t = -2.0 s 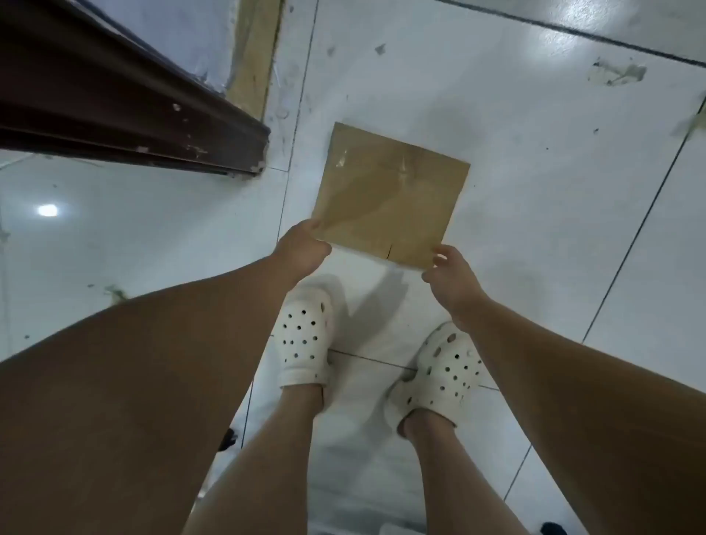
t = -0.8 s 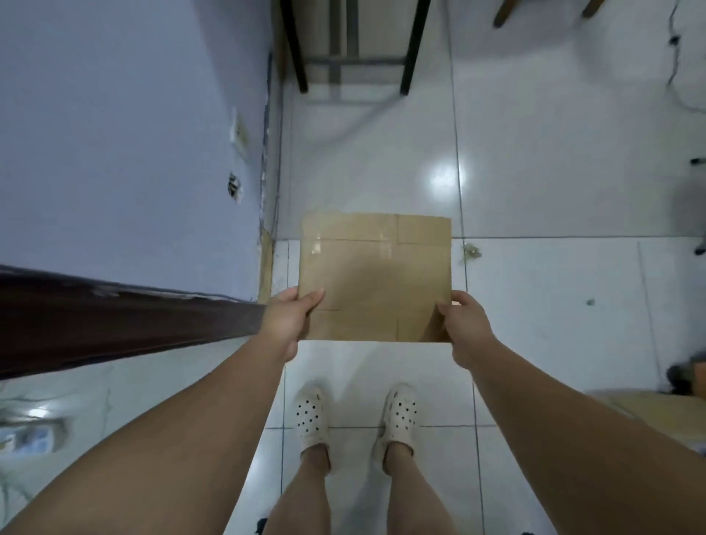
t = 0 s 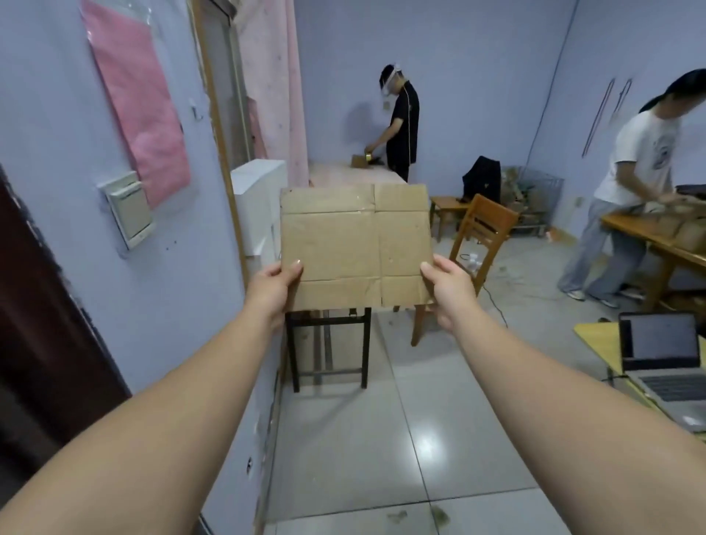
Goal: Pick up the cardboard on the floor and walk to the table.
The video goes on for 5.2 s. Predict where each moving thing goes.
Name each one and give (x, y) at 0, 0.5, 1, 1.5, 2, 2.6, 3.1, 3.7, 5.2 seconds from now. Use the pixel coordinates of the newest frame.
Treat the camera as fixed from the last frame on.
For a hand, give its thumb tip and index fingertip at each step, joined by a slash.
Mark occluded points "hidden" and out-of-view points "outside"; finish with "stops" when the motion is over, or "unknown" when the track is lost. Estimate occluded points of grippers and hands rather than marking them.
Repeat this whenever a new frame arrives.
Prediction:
small brown cardboard box: (355, 246) (414, 172) (456, 176) (444, 180) (453, 179) (471, 180) (453, 182) (429, 175) (338, 185)
left hand: (303, 263)/(307, 263) (359, 184)/(361, 181) (409, 186)/(411, 184) (409, 191)/(409, 191) (424, 185)/(424, 185) (450, 186)/(450, 185) (433, 188)/(431, 187) (412, 180)/(410, 179) (331, 191)/(329, 192)
right hand: (423, 264)/(425, 254) (480, 202)/(479, 191) (510, 204)/(507, 196) (487, 199)/(488, 194) (490, 198)/(488, 192) (500, 194)/(500, 192) (480, 192)/(478, 191) (451, 185)/(449, 183) (355, 187)/(351, 184)

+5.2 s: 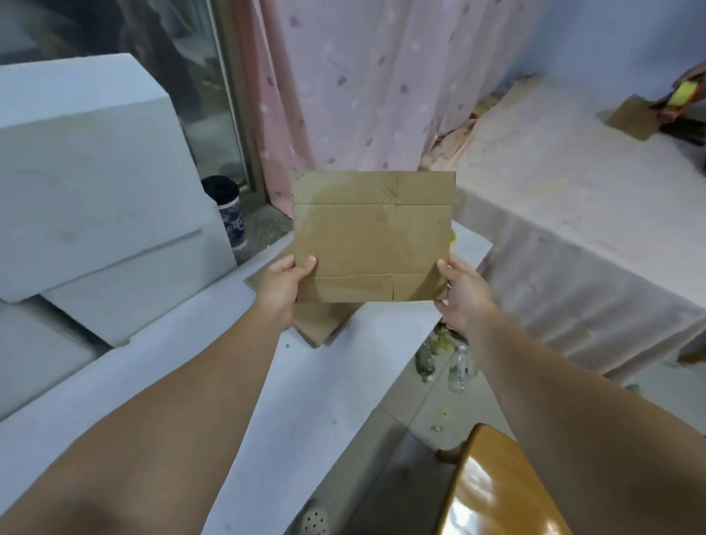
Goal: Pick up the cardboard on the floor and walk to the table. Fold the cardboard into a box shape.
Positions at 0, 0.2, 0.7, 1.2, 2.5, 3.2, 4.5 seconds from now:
small brown cardboard box: (373, 236) (327, 234) (282, 236) (284, 249) (342, 276) (395, 332) (388, 328)
left hand: (314, 256)/(318, 251) (278, 267)/(282, 258) (245, 268)/(246, 264) (251, 273)/(257, 277) (317, 320)/(310, 311) (375, 331)/(348, 316) (359, 338)/(365, 317)
right hand: (436, 265)/(430, 248) (395, 246)/(388, 233) (336, 231)/(332, 227) (328, 240)/(321, 239) (374, 270)/(371, 272) (419, 322)/(397, 262) (395, 299)/(396, 305)

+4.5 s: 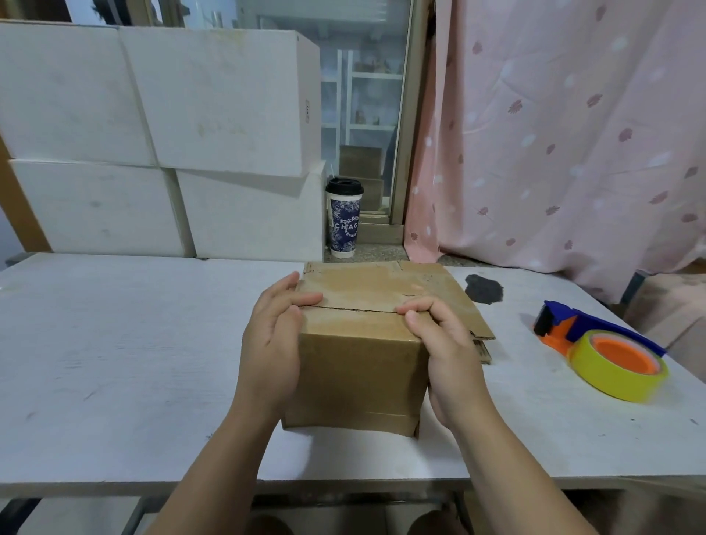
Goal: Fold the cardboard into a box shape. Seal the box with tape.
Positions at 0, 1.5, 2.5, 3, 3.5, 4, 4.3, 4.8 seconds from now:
small brown cardboard box: (355, 347) (351, 359) (358, 367) (368, 367) (422, 372) (426, 370) (422, 370) (432, 373)
blue and orange tape dispenser with yellow tape roll: (604, 353) (604, 353) (604, 353) (604, 353) (608, 342) (601, 345) (585, 346) (544, 299)
left hand: (292, 308)/(328, 298) (275, 358)/(306, 347) (308, 333)/(283, 283) (404, 332)/(381, 322) (494, 358)/(454, 306) (501, 363)/(462, 310) (493, 360)/(440, 344) (463, 330)/(454, 318)
right hand: (398, 310)/(391, 317) (367, 407)/(424, 314) (402, 354)/(399, 330) (412, 343)/(408, 330) (567, 331)/(550, 313) (603, 328)/(608, 321) (601, 350)/(618, 358) (532, 308)/(523, 304)

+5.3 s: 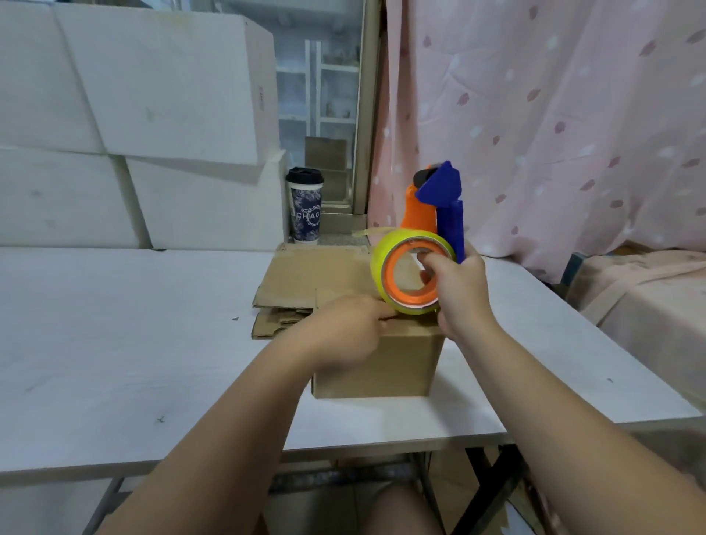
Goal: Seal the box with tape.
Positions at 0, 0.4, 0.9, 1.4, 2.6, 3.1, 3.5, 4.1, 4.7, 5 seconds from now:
small brown cardboard box: (377, 351) (373, 351) (373, 351) (373, 351) (359, 354) (340, 360) (346, 359) (345, 361) (334, 359) (333, 356)
blue and orange tape dispenser with yellow tape roll: (421, 243) (397, 254) (368, 253) (361, 255) (349, 259) (318, 258) (354, 269) (388, 267) (396, 261) (391, 258)
left hand: (382, 310)/(399, 310) (312, 232)/(355, 264) (299, 285)/(303, 289) (295, 307)/(303, 307) (326, 326)/(297, 297) (299, 326)/(295, 307) (303, 320)/(306, 281) (342, 329)/(309, 286) (381, 342)/(327, 289) (373, 342)/(324, 292)
right hand: (418, 250)/(431, 229) (403, 268)/(408, 226) (369, 278)/(387, 233) (377, 279)/(380, 227) (361, 285)/(368, 226) (332, 287)/(335, 232) (386, 280)/(359, 231) (414, 280)/(393, 231) (404, 293)/(406, 245) (410, 286)/(397, 235)

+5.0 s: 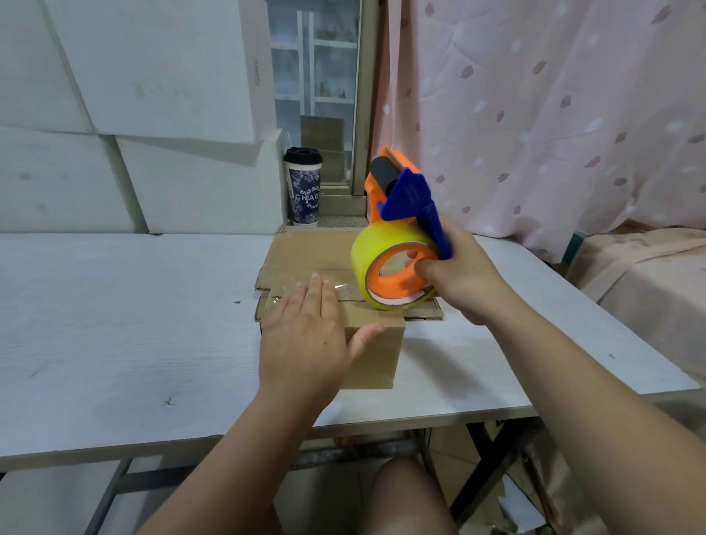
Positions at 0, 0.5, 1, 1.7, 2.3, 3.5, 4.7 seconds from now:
small brown cardboard box: (340, 336) (336, 336) (334, 333) (236, 325) (208, 324) (189, 316) (194, 314)
blue and orange tape dispenser with yellow tape roll: (399, 236) (437, 263) (437, 300) (356, 283) (357, 309) (331, 311) (341, 304)
left hand: (381, 321)/(329, 273) (378, 320)/(331, 272) (385, 323)/(347, 276) (308, 327)/(282, 308) (277, 324)/(259, 301) (284, 316)/(256, 289) (287, 320)/(269, 290)
right hand: (416, 266)/(403, 214) (456, 290)/(436, 246) (440, 328)/(439, 289) (373, 307)/(362, 255) (380, 326)/(365, 274) (314, 311)/(298, 268) (287, 290)/(291, 284)

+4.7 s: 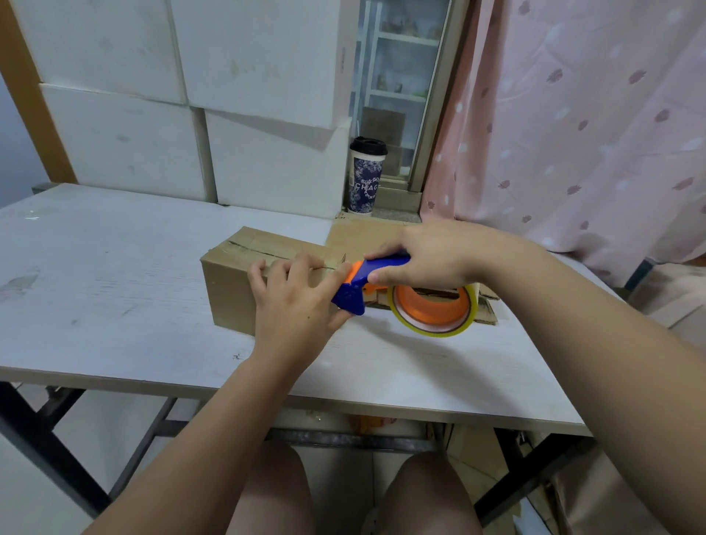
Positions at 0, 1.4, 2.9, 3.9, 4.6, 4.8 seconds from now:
small brown cardboard box: (270, 281) (285, 272) (277, 269) stops
blue and orange tape dispenser with yellow tape roll: (410, 291) (420, 333) (323, 217) (310, 210) (303, 209) (291, 196)
left hand: (352, 300)/(338, 269) (330, 289)/(336, 267) (288, 202)/(301, 212) (249, 239)/(265, 235) (244, 237)/(259, 240) (246, 228)/(252, 230)
right hand: (363, 271)/(362, 266) (415, 289)/(383, 312) (312, 183)/(303, 156) (312, 202)/(297, 150) (300, 209)/(287, 164) (294, 204)/(282, 160)

